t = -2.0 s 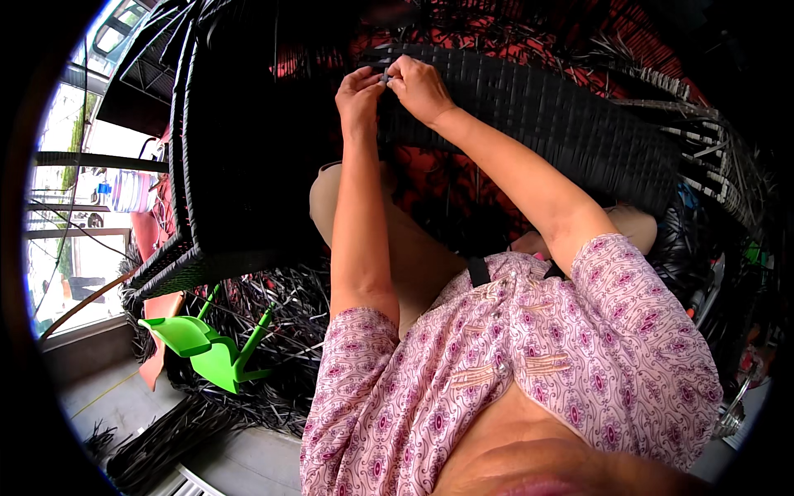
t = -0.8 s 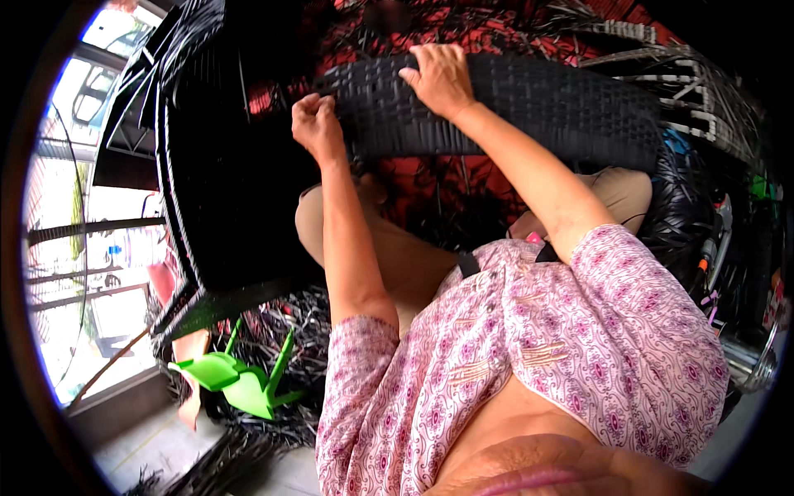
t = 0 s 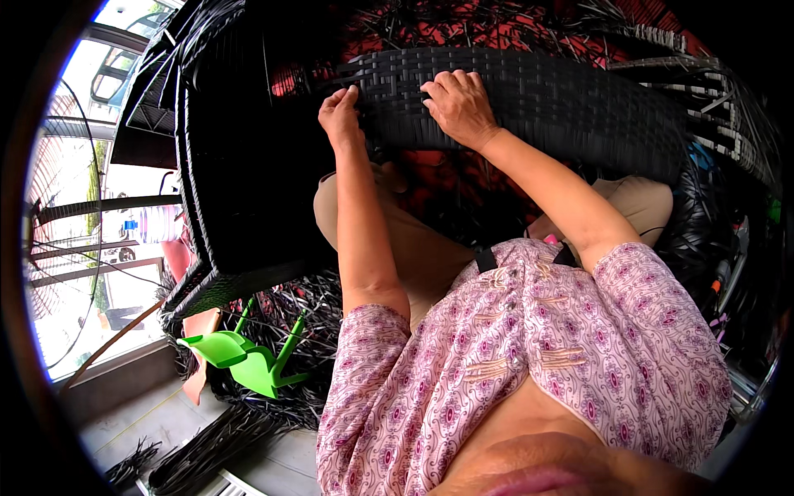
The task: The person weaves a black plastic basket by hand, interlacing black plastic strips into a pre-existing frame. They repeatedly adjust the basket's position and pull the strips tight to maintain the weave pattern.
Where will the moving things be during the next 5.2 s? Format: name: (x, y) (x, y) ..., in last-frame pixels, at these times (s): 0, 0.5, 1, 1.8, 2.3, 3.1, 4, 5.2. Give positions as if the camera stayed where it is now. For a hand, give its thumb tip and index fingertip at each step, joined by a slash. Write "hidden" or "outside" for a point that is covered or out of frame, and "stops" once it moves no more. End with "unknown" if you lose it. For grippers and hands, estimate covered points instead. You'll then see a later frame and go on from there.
left hand: (353, 86)/(349, 88) (351, 85)/(351, 87) (361, 88)/(357, 89) (349, 87)/(349, 89) (344, 92)/(343, 94) (345, 91)/(343, 96) (383, 109)/(389, 90) (441, 100)/(437, 82)
right hand: (428, 103)/(428, 92) (425, 105)/(428, 91) (425, 104)/(427, 88) (420, 107)/(422, 94) (420, 105)/(425, 91) (426, 104)/(425, 87) (425, 109)/(428, 94) (477, 105)/(485, 80)

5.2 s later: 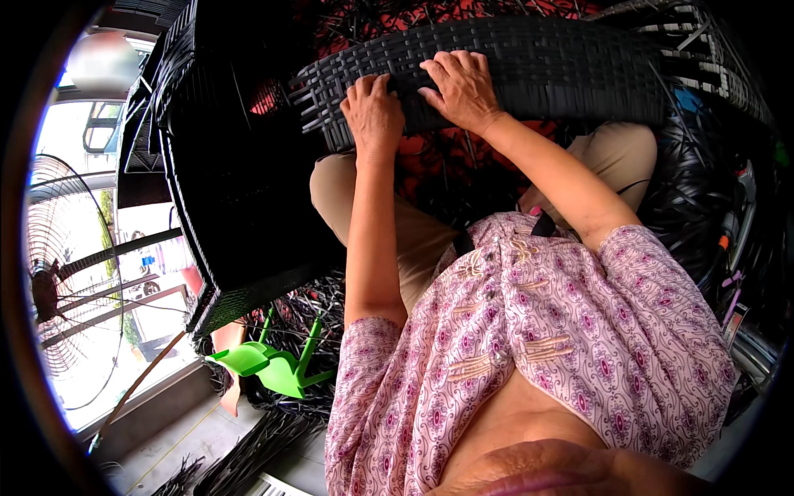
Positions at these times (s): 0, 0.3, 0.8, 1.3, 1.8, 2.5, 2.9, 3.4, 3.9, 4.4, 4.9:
black woven plastic basket: (484, 72) (490, 68) (495, 74) (491, 70) (489, 69) (482, 106) (482, 109) (495, 108) (508, 110) stops
left hand: (392, 94)/(384, 77) (397, 83)/(388, 68) (406, 81)/(399, 67) (448, 83)/(439, 65) (451, 82)/(442, 65) (468, 112)/(462, 98) (478, 113)/(473, 100) (504, 117)/(499, 102) stops
right hand: (427, 91)/(427, 64) (425, 92)/(426, 61) (485, 87)/(492, 60) (503, 73)/(514, 49) (638, 41)/(652, 58) (614, 92)/(629, 112) (613, 104)/(628, 120) (629, 131)/(633, 112) (632, 143)/(632, 122) (639, 133)/(638, 127) (632, 140)/(634, 134)

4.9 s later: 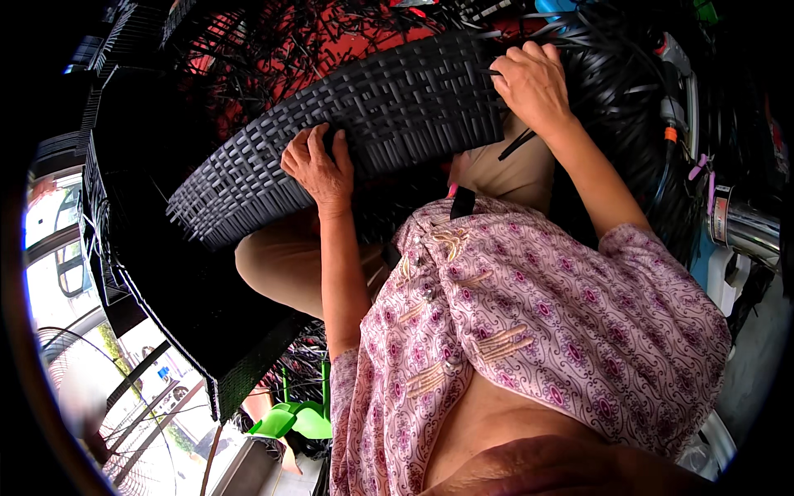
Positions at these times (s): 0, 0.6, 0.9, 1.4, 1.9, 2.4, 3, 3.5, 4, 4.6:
black woven plastic basket: (333, 130) (309, 143) (316, 129) (317, 130) (313, 136) (332, 132) (327, 141) (317, 148) (301, 153) (296, 155)
left hand: (340, 133)/(324, 125) (339, 141)/(324, 137) (347, 134)/(344, 116) (345, 140)/(351, 115) (364, 125)/(351, 115) (371, 121)/(358, 111) (378, 118)/(360, 101) (338, 144)/(314, 134) (302, 145)/(273, 144) (267, 164)/(244, 165)
right hand: (499, 75)/(499, 68) (484, 69)/(490, 77) (488, 62)/(495, 69) (487, 62)/(492, 67) (482, 61)/(491, 66) (488, 73)/(492, 65) (536, 43)/(556, 34) (405, 114)/(398, 92) (406, 108)/(399, 86) (405, 107)/(398, 85)

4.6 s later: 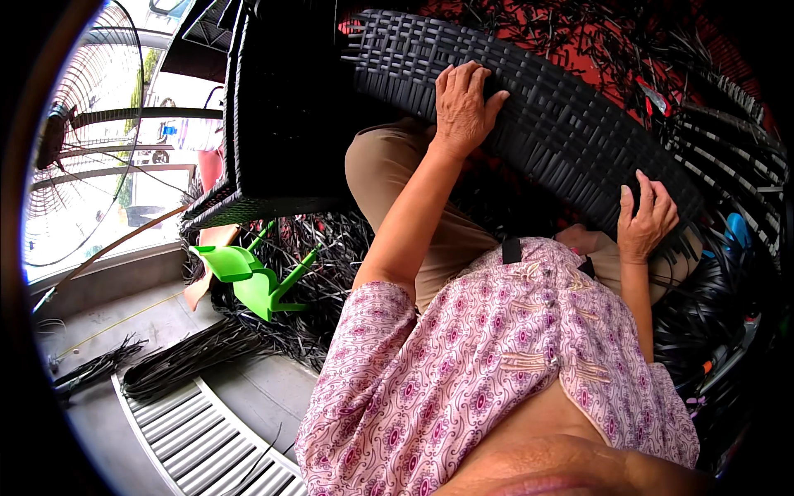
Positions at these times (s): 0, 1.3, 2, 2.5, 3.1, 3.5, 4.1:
black woven plastic basket: (536, 118) (523, 109) (528, 102) (530, 104) (533, 119) (566, 114) (574, 68)
left hand: (505, 94)/(488, 71) (340, 44)/(355, 47) (314, 34)/(354, 48) (353, 51)/(353, 49) (367, 54)/(377, 35) (361, 173)/(362, 169) (373, 327)/(373, 328)
right hand: (628, 185)/(639, 170) (631, 188)/(643, 175) (632, 187)/(645, 176) (632, 188)/(643, 177) (627, 185)/(638, 172) (626, 188)/(638, 177) (645, 158)/(657, 147)

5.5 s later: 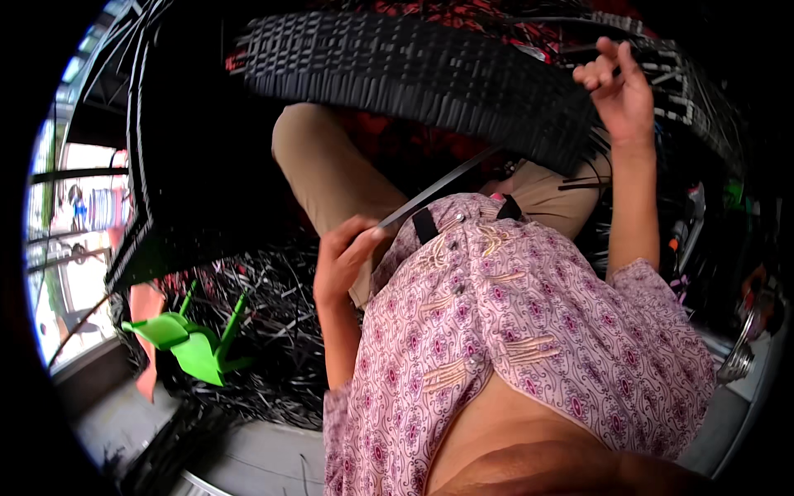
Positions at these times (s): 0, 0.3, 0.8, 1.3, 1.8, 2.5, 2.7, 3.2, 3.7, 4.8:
black woven plastic basket: (422, 74) (422, 74) (422, 74) (422, 74) (422, 74) (422, 74) (422, 74) (422, 74) (442, 80) (450, 75)
black plastic strip: (434, 190) (518, 180) (555, 168) (588, 159) (622, 205) (619, 187) (608, 169) (548, 172) (589, 184) (603, 166)
left hand: (391, 221)/(392, 226) (256, 267)/(260, 274) (541, 171)/(525, 173) (433, 128)/(418, 137) (568, 169)/(569, 161) (502, 140)/(496, 138) (520, 158)/(518, 153) (528, 159)/(524, 154) (570, 82)/(566, 68) (565, 126)/(565, 122)
right hand: (634, 60)/(601, 59) (674, 94)/(672, 106) (562, 189)/(550, 168) (638, 190)/(641, 181) (582, 172)/(588, 137) (627, 196)/(625, 198) (615, 188)/(620, 175) (564, 184)/(562, 177) (595, 186)/(592, 182) (593, 147)/(589, 145)

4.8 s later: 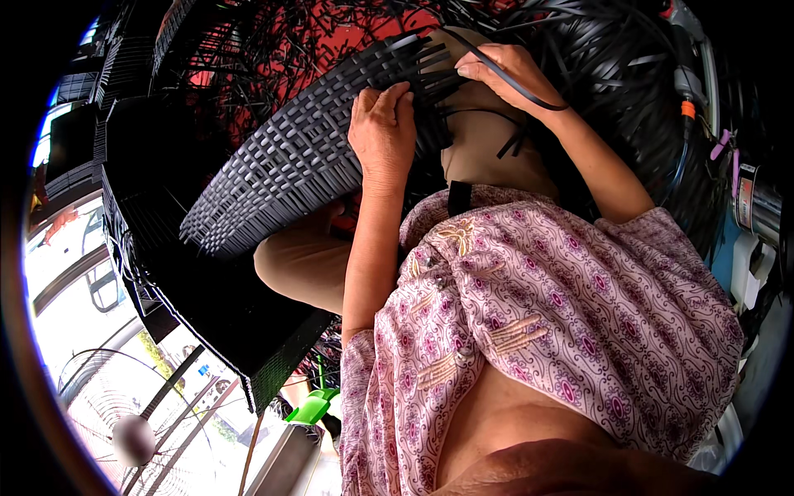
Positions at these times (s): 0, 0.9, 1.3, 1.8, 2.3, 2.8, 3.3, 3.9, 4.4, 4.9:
black woven plastic basket: (310, 143) (319, 134) (315, 137) (311, 139) (305, 147) (299, 156) (301, 153) (302, 152) (299, 156) (290, 164)
black plastic strip: (499, 72) (450, 61) (442, 60) (437, 63) (415, 81) (396, 89) (405, 84) (395, 92) (375, 108) (348, 102)
left hand: (407, 95)/(405, 88) (435, 102)/(407, 86) (431, 97)/(414, 85) (421, 95)/(414, 85) (366, 110)/(362, 117) (369, 105)/(368, 106) (388, 90)/(380, 99) (383, 95)/(379, 97) (339, 122)/(339, 127) (328, 120)/(330, 122)
right hand: (464, 69)/(464, 65) (453, 64)/(456, 61) (449, 66)/(447, 62) (439, 69)/(433, 60) (448, 63)/(443, 43) (407, 81)/(412, 76) (409, 80)/(417, 76) (398, 86)/(408, 81) (386, 92)/(386, 83) (354, 94)/(356, 91)

